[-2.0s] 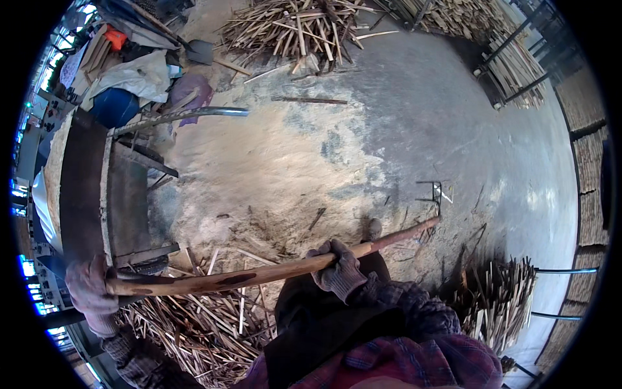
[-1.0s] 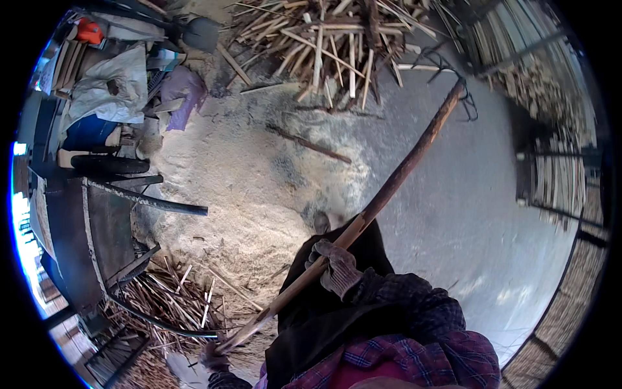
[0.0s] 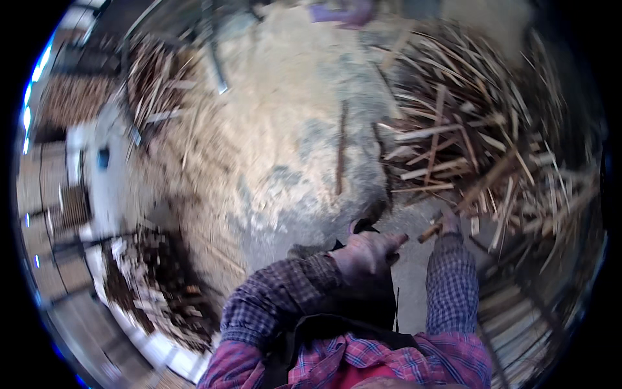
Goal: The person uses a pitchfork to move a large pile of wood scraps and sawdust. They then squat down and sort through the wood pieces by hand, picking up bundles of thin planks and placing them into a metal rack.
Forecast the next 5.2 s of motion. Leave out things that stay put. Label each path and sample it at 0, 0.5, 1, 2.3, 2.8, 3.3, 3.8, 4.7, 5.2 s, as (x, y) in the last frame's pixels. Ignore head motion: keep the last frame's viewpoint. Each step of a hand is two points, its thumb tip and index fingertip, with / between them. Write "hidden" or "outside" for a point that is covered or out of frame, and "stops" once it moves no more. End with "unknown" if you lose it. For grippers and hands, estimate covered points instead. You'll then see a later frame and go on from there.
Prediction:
flat pale wood strip: (222, 255) (222, 255) (222, 255) (222, 255) (222, 254) (191, 248) (195, 225) stops
long dark wood strip: hidden hidden (179, 190) (179, 190) (194, 175) (186, 233) (188, 238) (187, 239) (183, 236)
thin dark bark stick: (229, 311) (229, 311) (229, 311) (229, 311) (229, 311) (229, 311) (229, 311) (220, 300) (250, 296)
wide tan wood slat: hidden hidden hidden (197, 300) (197, 300) (197, 300) (197, 300) (204, 303) (220, 285)
left hand: (389, 258)/(398, 241) (229, 315)/(225, 310) (265, 311)/(276, 313) (226, 281)/(233, 280) (229, 262)/(224, 266) (201, 253)/(206, 251) (206, 286)/(207, 283) (210, 300)/(214, 301) (243, 281)/(248, 283)
right hand: (441, 205)/(438, 212) (350, 252)/(363, 251) (246, 245)/(252, 239) (181, 184)/(185, 172) (187, 170)/(188, 160) (192, 233)/(190, 229) (199, 233)/(199, 230) (203, 235)/(202, 226) (195, 228)/(195, 223)

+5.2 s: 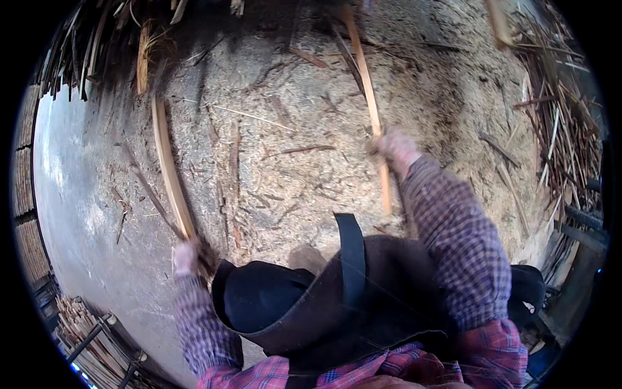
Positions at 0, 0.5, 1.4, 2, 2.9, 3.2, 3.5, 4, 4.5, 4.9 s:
flat pale wood strip: (373, 112) (511, 105) (530, 150) (523, 180) (518, 167) (529, 159) (520, 168) (534, 204) (525, 105) (520, 90)
long dark wood strip: (356, 76) (520, 106) hidden hidden hidden hidden hidden hidden hidden hidden
thin dark bark stick: (161, 208) (210, 184) (452, 96) (444, 108) (449, 108) (436, 105) (435, 108) (464, 118) (503, 86) (501, 85)
wide tan wood slat: (171, 170) (262, 153) (466, 79) (458, 82) (460, 82) (451, 78) (451, 80) (465, 81) (490, 63) (492, 67)
pale slat with bark edge: (513, 197) (513, 197) (513, 197) (513, 197) (506, 175) (516, 158) (505, 169) (531, 188) (523, 101) (513, 83)
left hand: (198, 239)/(194, 240) (233, 262)/(215, 257) (437, 139)/(434, 140) (428, 133)/(422, 128) (431, 125)/(421, 126) (417, 122)/(413, 125) (417, 126)/(411, 129) (445, 131)/(439, 128) (484, 88)/(483, 92) (478, 109)/(469, 99)
right hand: (373, 144)/(381, 134) (535, 151)/(539, 141) (527, 164)/(538, 160) (521, 218)/(525, 213) (510, 224)/(516, 217) (523, 207)/(533, 198) (516, 217)/(523, 209) (509, 241)/(512, 240) (521, 111)/(529, 117) (511, 110)/(518, 112)

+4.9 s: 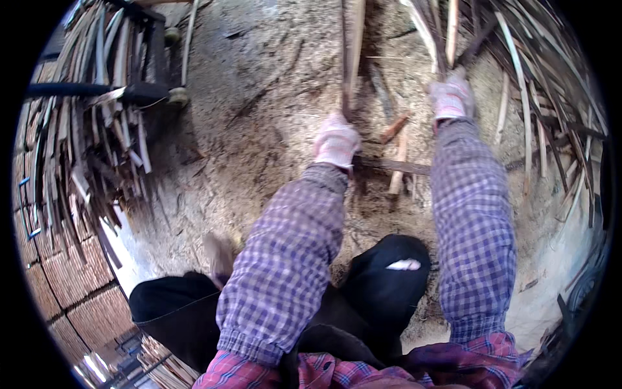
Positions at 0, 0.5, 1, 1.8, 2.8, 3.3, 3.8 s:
thin dark bark stick: (345, 88) (357, 82) (406, 86) hidden hidden hidden hidden
wide tan wood slat: (357, 49) (364, 45) (417, 52) (393, 42) stops
pale slat with bark edge: (424, 34) (423, 30) (427, 34) (408, 21) stops
thin pale wood stick: (188, 41) (188, 41) (188, 41) (188, 41) (193, 18) (196, 6) (199, 48)
left hand: (351, 132)/(340, 122) (359, 124)/(349, 114) (414, 134)/(403, 116) (371, 27)/(361, 30) (195, 39)/(194, 41) (190, 31)/(188, 32) (192, 85)/(194, 87)
right hand: (436, 84)/(462, 76) (429, 92)/(456, 79) (423, 82)/(450, 87) (421, 87)/(464, 90) (437, 113)/(469, 109) (408, 78)/(453, 75) (398, 58)/(445, 60)

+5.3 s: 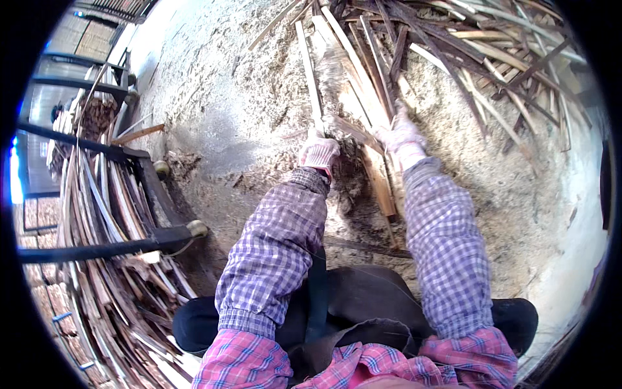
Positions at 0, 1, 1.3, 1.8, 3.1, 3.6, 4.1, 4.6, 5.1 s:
bundle of wood strips with shavings: (360, 117) (366, 144) (364, 142) (369, 165) stops
bunch of pale and brown wood strips: hidden (519, 104) (519, 104) (519, 104) (534, 118) (515, 145) (535, 208) (583, 225) (547, 140)
left hand: (327, 140)/(326, 137) (348, 171)/(351, 170) (342, 168)/(346, 163) (348, 175)/(352, 173) (343, 164)/(347, 159) (337, 156)/(339, 155) (338, 152)/(337, 149) (337, 154)/(337, 150) (351, 160)/(350, 158)
right hand: (378, 128)/(405, 103) (368, 193)/(390, 151) (372, 171)/(392, 139) (504, 82)/(512, 51) (529, 129)/(534, 129) (526, 189)/(541, 173) (529, 244)/(546, 234) (553, 264)/(562, 251) (527, 191)/(538, 173)

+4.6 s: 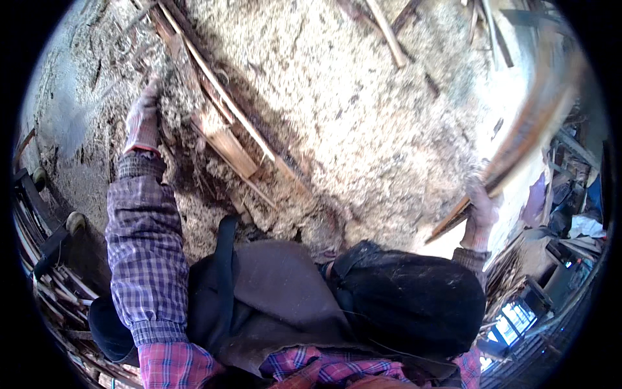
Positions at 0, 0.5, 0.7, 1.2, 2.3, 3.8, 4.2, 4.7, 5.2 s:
bunch of pale and brown wood strips: (520, 136) (451, 20) outside (426, 82) (224, 51) stops
bunch of bark-edged wood slats: hidden outside outside outside outside (547, 89) (520, 23) (478, 27) (466, 54)
left hand: (154, 85)/(160, 80) (165, 86)/(170, 84) (165, 87)/(171, 87) (168, 85)/(173, 87) (161, 99)/(180, 93) (162, 85)/(169, 78) (151, 100)/(161, 94) (141, 120)/(146, 115) (160, 87)/(166, 85)
right hand: (478, 179)/(489, 163) (421, 80)/(440, 61) (372, 39)/(398, 9) (432, 144)/(454, 123) outside (485, 89)/(510, 85) (489, 34)/(504, 34) (464, 35)/(465, 36) (439, 103)/(463, 108)

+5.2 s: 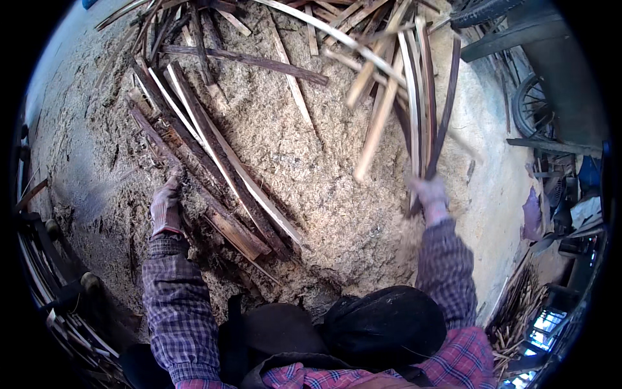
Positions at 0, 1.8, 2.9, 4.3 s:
bunch of bark-edged wood slats: (426, 117) (269, 123) (265, 132) (221, 142)
left hand: (171, 181)/(175, 178) (174, 206)/(189, 201) (176, 185)/(202, 171) (180, 179)/(186, 172)
right hand: (406, 173)/(431, 168) (266, 48)/(277, 23) (270, 97)/(281, 90) (284, 96)/(309, 97)

